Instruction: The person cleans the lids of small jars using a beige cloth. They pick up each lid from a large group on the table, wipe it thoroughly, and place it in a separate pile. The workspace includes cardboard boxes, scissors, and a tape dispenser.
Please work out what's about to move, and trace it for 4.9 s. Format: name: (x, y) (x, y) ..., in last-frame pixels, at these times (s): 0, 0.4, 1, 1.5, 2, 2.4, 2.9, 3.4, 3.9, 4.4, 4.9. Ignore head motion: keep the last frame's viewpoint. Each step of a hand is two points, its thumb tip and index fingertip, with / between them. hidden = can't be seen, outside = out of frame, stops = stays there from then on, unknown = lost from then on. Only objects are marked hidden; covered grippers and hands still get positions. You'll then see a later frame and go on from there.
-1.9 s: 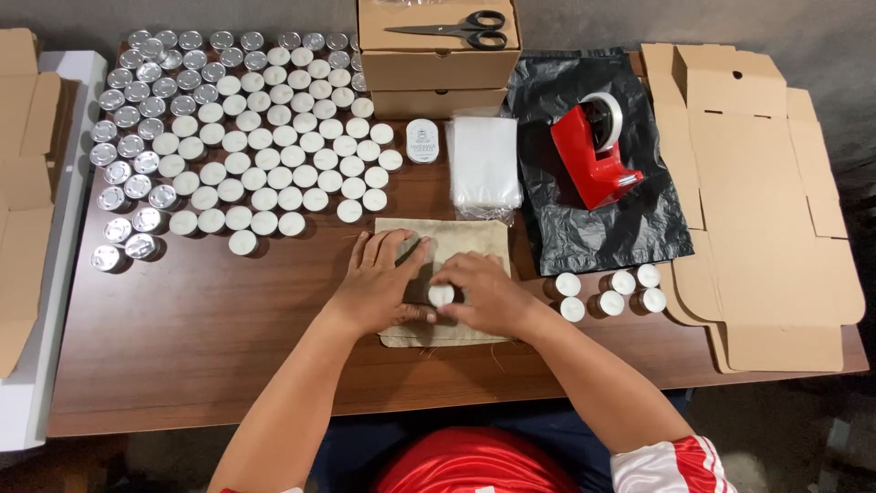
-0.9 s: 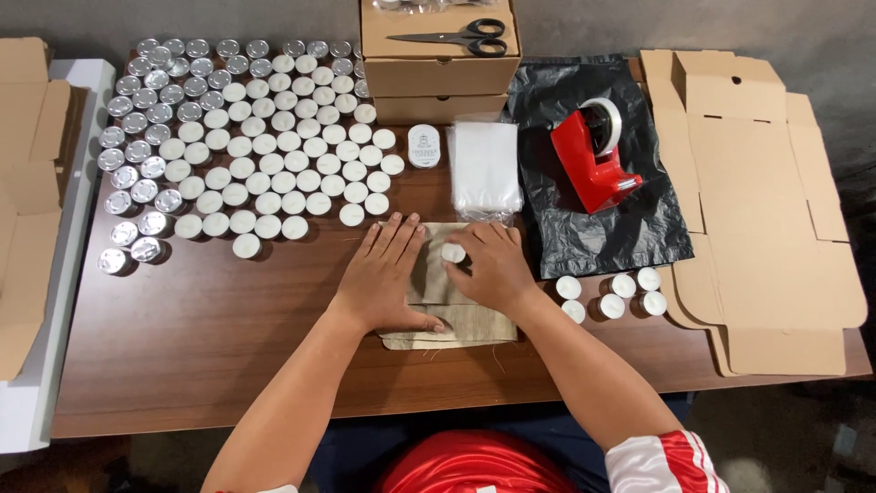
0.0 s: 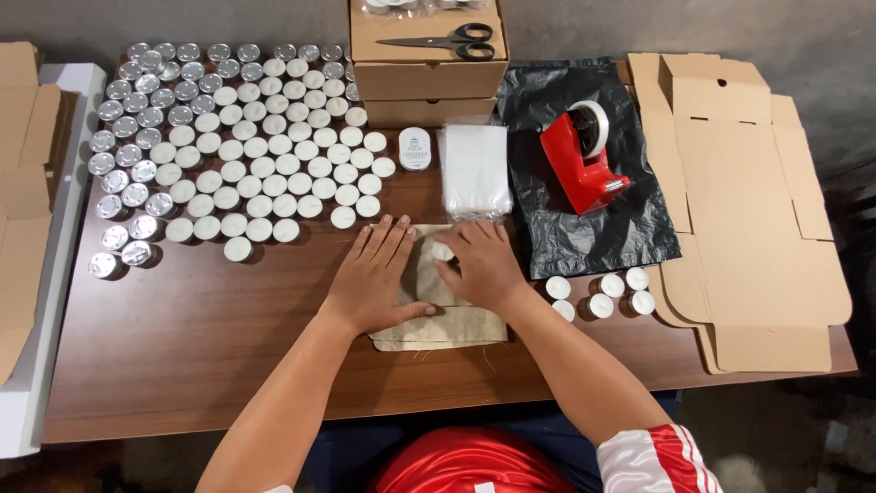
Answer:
small round white-topped metal tin: (442, 251) (429, 275) (429, 268) (437, 254) (422, 285) (430, 277) (427, 277) (442, 246) (428, 277) (432, 261) (438, 261)
left hand: (434, 314)/(413, 231) (430, 317)/(412, 232) (429, 318)/(411, 232) (433, 318)/(412, 231) (417, 316)/(410, 233) (425, 322)/(412, 231) (411, 302)/(412, 231) (413, 307)/(411, 231) stops
right hand: (436, 262)/(436, 235) (420, 287)/(414, 263) (423, 284)/(419, 259) (434, 266)/(427, 243) (418, 300)/(412, 279) (428, 291)/(420, 264) (420, 291)/(412, 268) (438, 259)/(433, 234) (418, 290)/(412, 264) (423, 275)/(420, 247) (428, 277)/(425, 249)

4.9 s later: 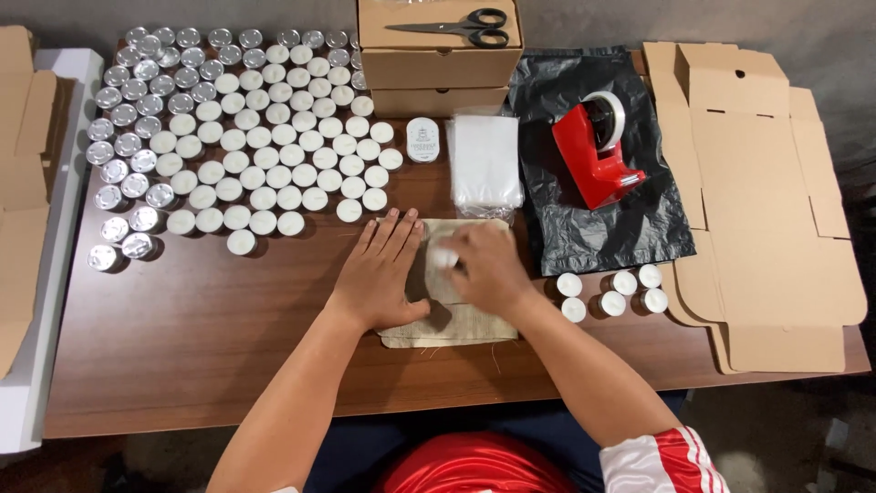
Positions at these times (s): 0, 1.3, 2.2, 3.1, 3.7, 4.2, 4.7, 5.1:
small round white-topped metal tin: (445, 257) (448, 245) (445, 254) (440, 264) (446, 260) (437, 277) (443, 248) (444, 252)
right hand: (435, 273)/(432, 244) (441, 255)/(441, 231) (438, 262)/(434, 239) (433, 277)/(433, 250) (439, 270)/(440, 249) (430, 290)/(430, 268) (440, 259)/(441, 232) (432, 257)/(434, 240)

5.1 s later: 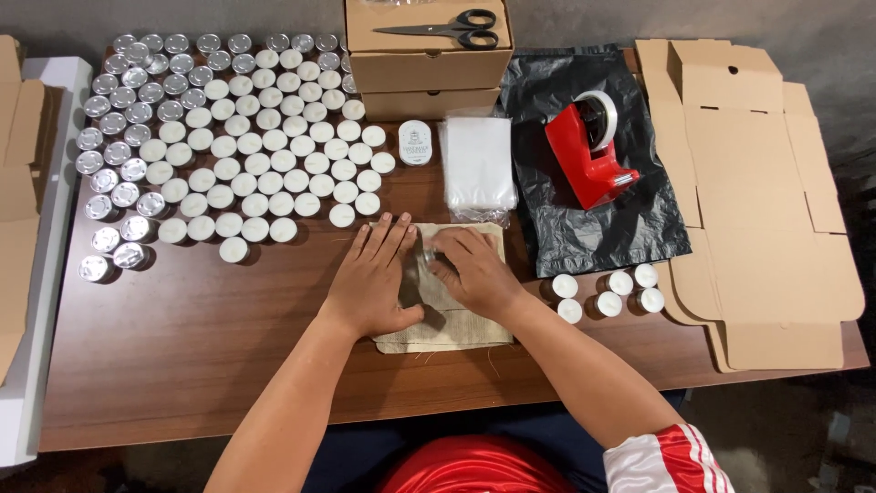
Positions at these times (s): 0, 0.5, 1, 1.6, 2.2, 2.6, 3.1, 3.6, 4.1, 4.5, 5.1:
small round white-topped metal tin: (438, 256) (436, 276) (431, 277) (433, 264) (435, 267) (436, 259) (439, 262) (438, 277) (435, 291) (434, 272) (440, 269)
right hand: (426, 261)/(428, 245) (426, 289)/(433, 268) (421, 290)/(418, 268) (424, 279)/(429, 253) (424, 283)/(431, 258) (426, 271)/(432, 249) (429, 269)/(428, 256) (432, 288)/(431, 269) (429, 300)/(433, 283) (422, 293)/(429, 261) (425, 288)/(435, 259)

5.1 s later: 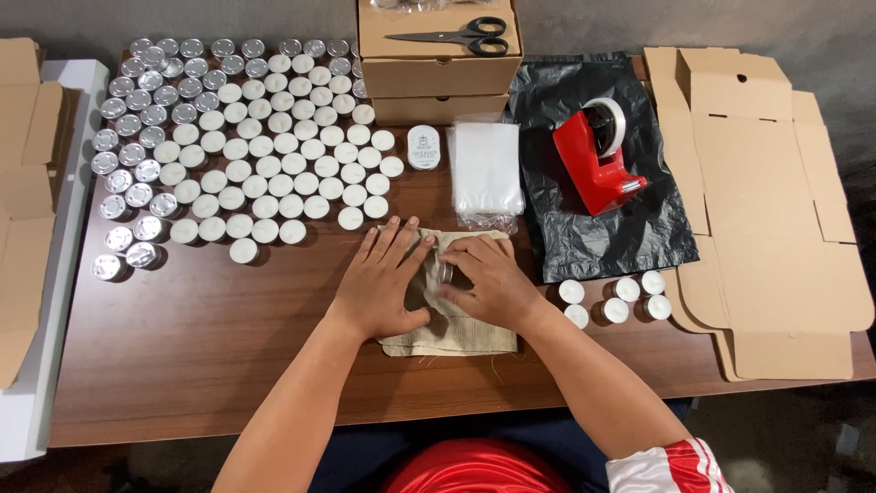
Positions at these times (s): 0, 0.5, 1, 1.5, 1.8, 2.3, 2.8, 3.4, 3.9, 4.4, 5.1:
small round white-topped metal tin: (448, 273) (446, 276) (442, 279) (445, 293) (440, 274) (447, 276) (448, 275) (446, 276) (447, 304) (448, 275) (464, 290)
left hand: (423, 314)/(431, 238) (423, 316)/(432, 238) (424, 316)/(432, 238) (423, 316)/(432, 238) (422, 316)/(431, 238) (422, 317)/(431, 238) (423, 316)/(432, 237) (424, 317)/(433, 237) (423, 316)/(433, 239) (427, 314)/(432, 238) (441, 305)/(428, 237)
right hand: (432, 291)/(443, 262) (439, 279)/(440, 266) (437, 286)/(435, 262) (438, 308)/(443, 285) (434, 289)/(440, 266) (442, 271)/(443, 263) (439, 281)/(445, 261) (441, 286)/(440, 259) (440, 315)/(447, 297) (441, 285)/(440, 262) (460, 305)/(456, 284)

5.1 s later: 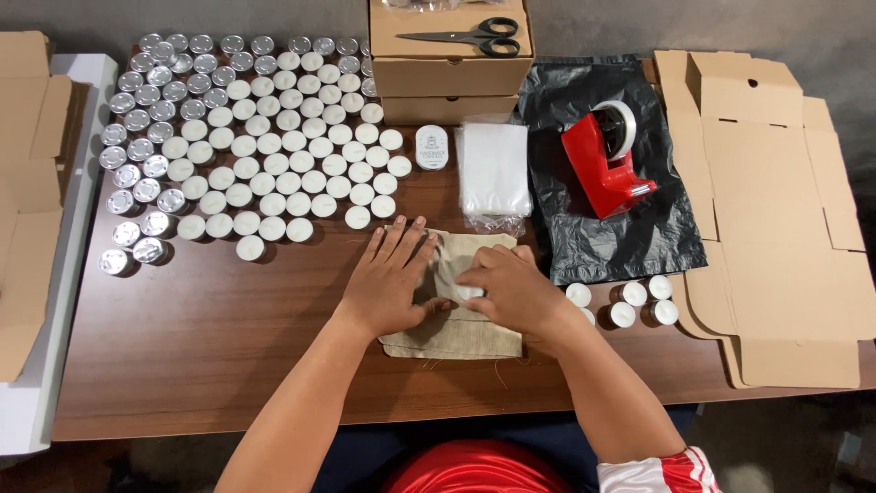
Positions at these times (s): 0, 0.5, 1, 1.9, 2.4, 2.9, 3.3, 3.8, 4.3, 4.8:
small round white-topped metal tin: (469, 290) (448, 283) (455, 277) (446, 285) (451, 284) (452, 287) (464, 262) (450, 269) (454, 266) (452, 278)
right hand: (465, 306)/(462, 285) (440, 297)/(437, 272) (443, 288)/(444, 270) (435, 298)/(436, 276) (443, 297)/(442, 273) (444, 299)/(446, 277) (456, 273)/(455, 253) (449, 283)/(446, 255) (455, 266)/(448, 254) (443, 287)/(444, 262)

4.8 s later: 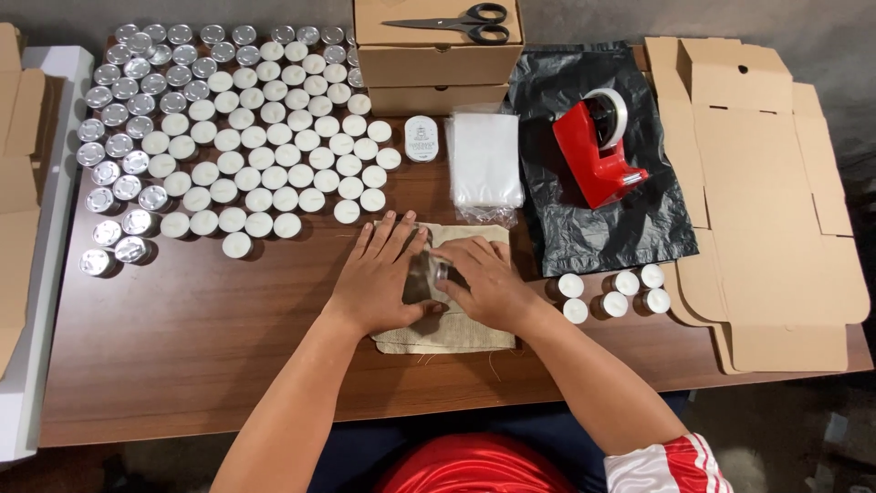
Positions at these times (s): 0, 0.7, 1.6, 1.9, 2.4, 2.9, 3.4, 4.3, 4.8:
small round white-topped metal tin: (443, 273) (446, 265) (573, 343) (588, 339) stops
small round white-topped metal tin: (346, 211) (346, 211) (346, 211) (346, 211) (346, 211) (347, 224) (443, 268) (440, 271) (435, 279)
left hand: (441, 312)/(424, 233) (436, 312)/(424, 231) (441, 313)/(424, 236) (441, 313)/(424, 235) (411, 256)/(402, 225) (353, 232)/(348, 221) (409, 277)/(435, 235) (445, 322)/(427, 229) (442, 321)/(426, 231)
right hand: (435, 282)/(436, 256) (436, 269)/(438, 255) (551, 358)/(570, 333) (569, 345)/(595, 328) (537, 354)/(563, 353) (464, 377)/(480, 377) (445, 284)/(448, 250) (436, 282)/(432, 262) (430, 289)/(429, 270)

